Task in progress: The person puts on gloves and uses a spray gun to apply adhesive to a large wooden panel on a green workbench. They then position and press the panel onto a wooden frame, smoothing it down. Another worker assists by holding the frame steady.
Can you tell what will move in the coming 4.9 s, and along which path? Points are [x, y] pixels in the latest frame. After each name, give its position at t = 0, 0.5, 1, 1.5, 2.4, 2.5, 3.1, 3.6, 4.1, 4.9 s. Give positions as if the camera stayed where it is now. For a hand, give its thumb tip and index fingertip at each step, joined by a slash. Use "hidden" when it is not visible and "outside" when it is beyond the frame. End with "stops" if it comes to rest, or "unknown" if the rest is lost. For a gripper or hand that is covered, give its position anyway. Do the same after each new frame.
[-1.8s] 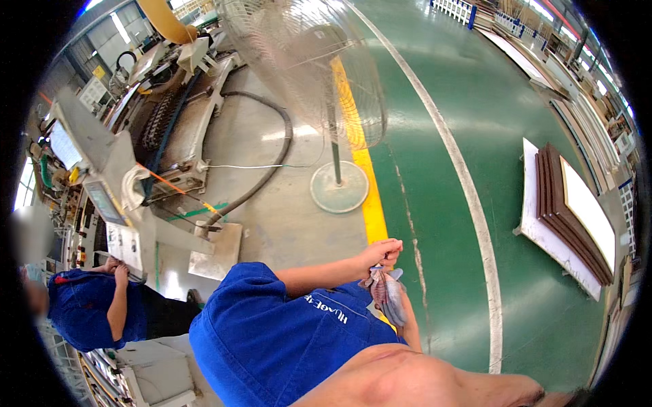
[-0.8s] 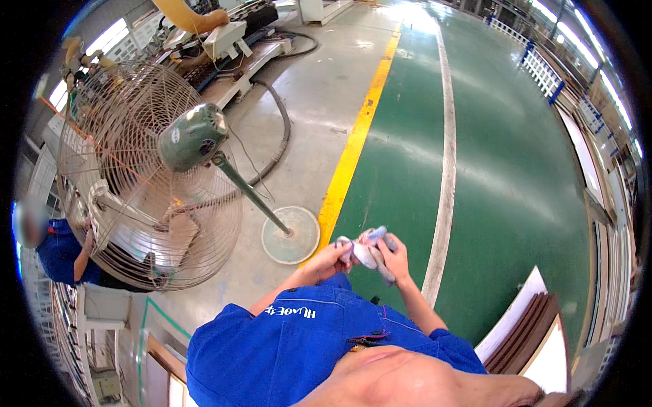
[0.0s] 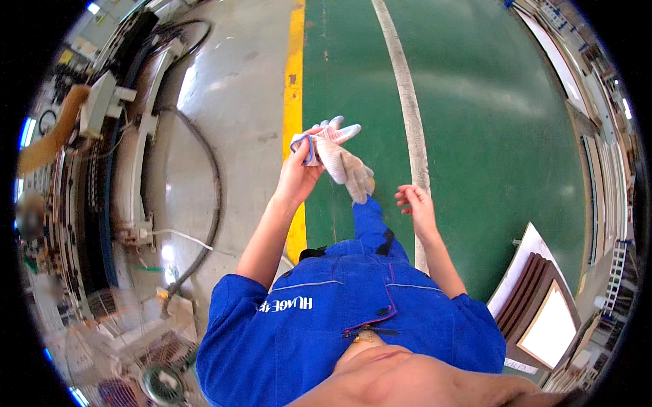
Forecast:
left hand: [304, 137]/[319, 128] [307, 23]/[316, 25] outside outside outside outside outside outside outside outside
right hand: [408, 189]/[400, 189] [316, 27]/[315, 26] outside outside outside outside outside outside outside outside

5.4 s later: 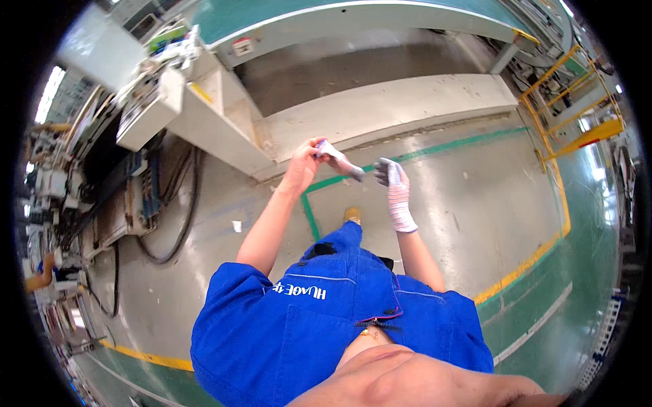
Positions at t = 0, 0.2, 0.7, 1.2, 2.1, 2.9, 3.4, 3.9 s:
left hand: [315, 144]/[325, 138] [360, 121]/[362, 114] [411, 72]/[413, 67] [392, 46]/[391, 47] outside [344, 0]/[350, 0] outside [340, 14]/[341, 15]
right hand: [393, 163]/[382, 160] [405, 132]/[395, 132] [415, 68]/[410, 81] [393, 48]/[390, 53] outside/[380, 2] outside outside outside

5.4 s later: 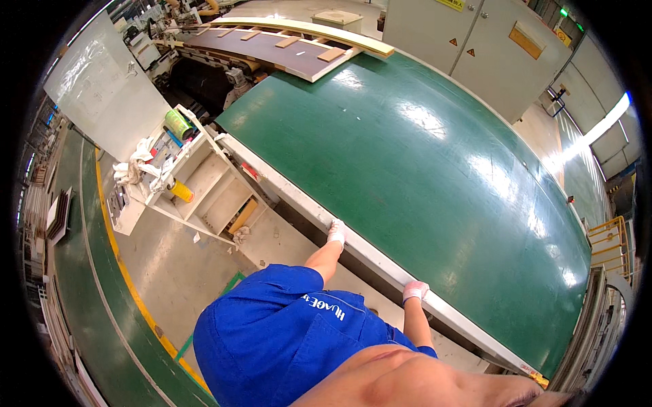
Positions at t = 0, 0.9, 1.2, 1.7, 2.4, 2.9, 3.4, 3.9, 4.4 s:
left hand: [339, 233]/[337, 232] [334, 235]/[334, 231] [336, 233]/[335, 232] [327, 230]/[326, 229] [309, 221]/[309, 220] [298, 209]/[298, 208] [277, 194]/[280, 194] [259, 175]/[259, 175] [241, 161]/[242, 162]
right hand: [411, 289]/[411, 291] [409, 286]/[410, 288] [407, 287]/[406, 287] [400, 286]/[400, 286] [382, 278]/[382, 278] [368, 265]/[369, 267] [344, 246]/[346, 246] [316, 226]/[318, 228] [291, 209]/[293, 210]

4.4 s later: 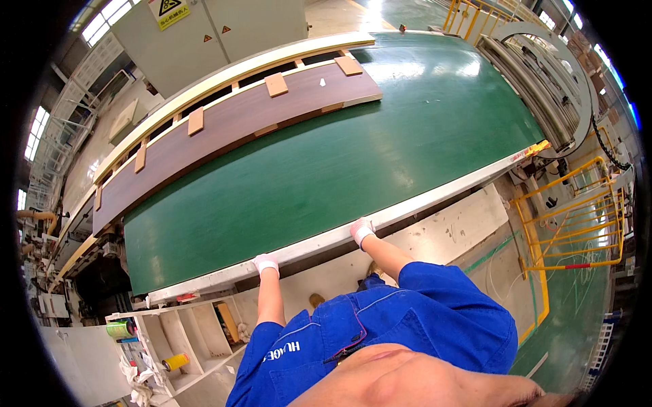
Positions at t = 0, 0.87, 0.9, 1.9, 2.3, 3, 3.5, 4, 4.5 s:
left hand: [270, 263]/[269, 264] [225, 278]/[225, 279] [223, 279]/[224, 280] [184, 290]/[185, 291] [170, 294]/[172, 294] [160, 295]/[161, 294] [153, 296]/[155, 297] [151, 296]/[153, 296] [152, 303]/[152, 303]
right hand: [362, 234]/[362, 234] [306, 254]/[307, 253] [303, 255]/[305, 254] [245, 274]/[247, 274] [225, 281]/[227, 281] [201, 287]/[203, 286] [198, 286]/[201, 286] [194, 287]/[196, 287] [189, 294]/[195, 295]

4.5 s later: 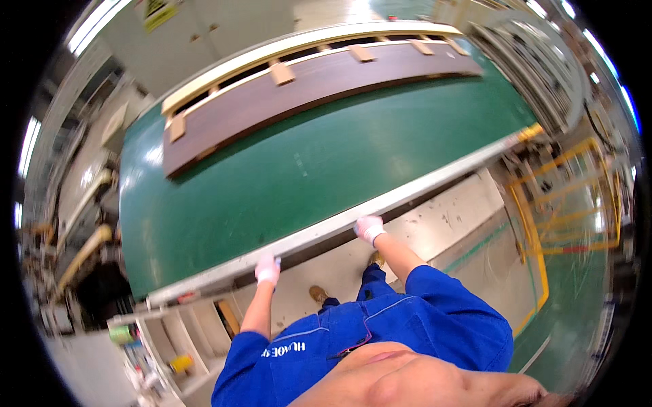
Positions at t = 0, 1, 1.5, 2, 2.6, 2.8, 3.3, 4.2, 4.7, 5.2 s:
yellow air spray gun with long nozzle: hidden hidden hidden hidden [610, 174] hidden hidden [529, 97] [515, 97] [514, 95]
left hand: [279, 259]/[273, 261] [364, 96]/[370, 106] [453, 96]/[450, 105] [466, 105]/[466, 110] [481, 116]/[483, 118] [486, 117]/[487, 119] [493, 122]/[493, 124] [496, 174]/[495, 174] [483, 172]/[482, 170] [473, 195]/[471, 193]
right hand: [359, 227]/[363, 228] [481, 253]/[478, 259] [508, 255]/[504, 262] [561, 217]/[558, 222] [608, 170]/[608, 175] [590, 143]/[590, 147] [594, 135]/[593, 137] [530, 97]/[528, 103] [517, 98]/[515, 104] [520, 96]/[517, 103]

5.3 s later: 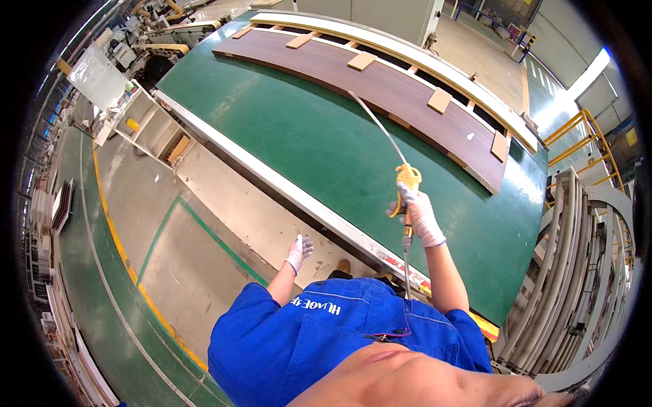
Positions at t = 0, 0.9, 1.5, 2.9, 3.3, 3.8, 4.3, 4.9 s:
yellow air spray gun with long nozzle: [407, 180] [496, 226] [502, 260] [404, 228] stops
left hand: [298, 234]/[308, 238] [364, 207]/[366, 214] [404, 197]/[403, 197] [431, 187]/[425, 194] [399, 157]/[398, 163] [418, 168]/[412, 171] stops
right hand: [401, 183]/[399, 195] [494, 226]/[487, 233] [499, 256]/[490, 262] [442, 189]/[434, 185] [446, 196]/[441, 196] [459, 174]/[456, 177] stops

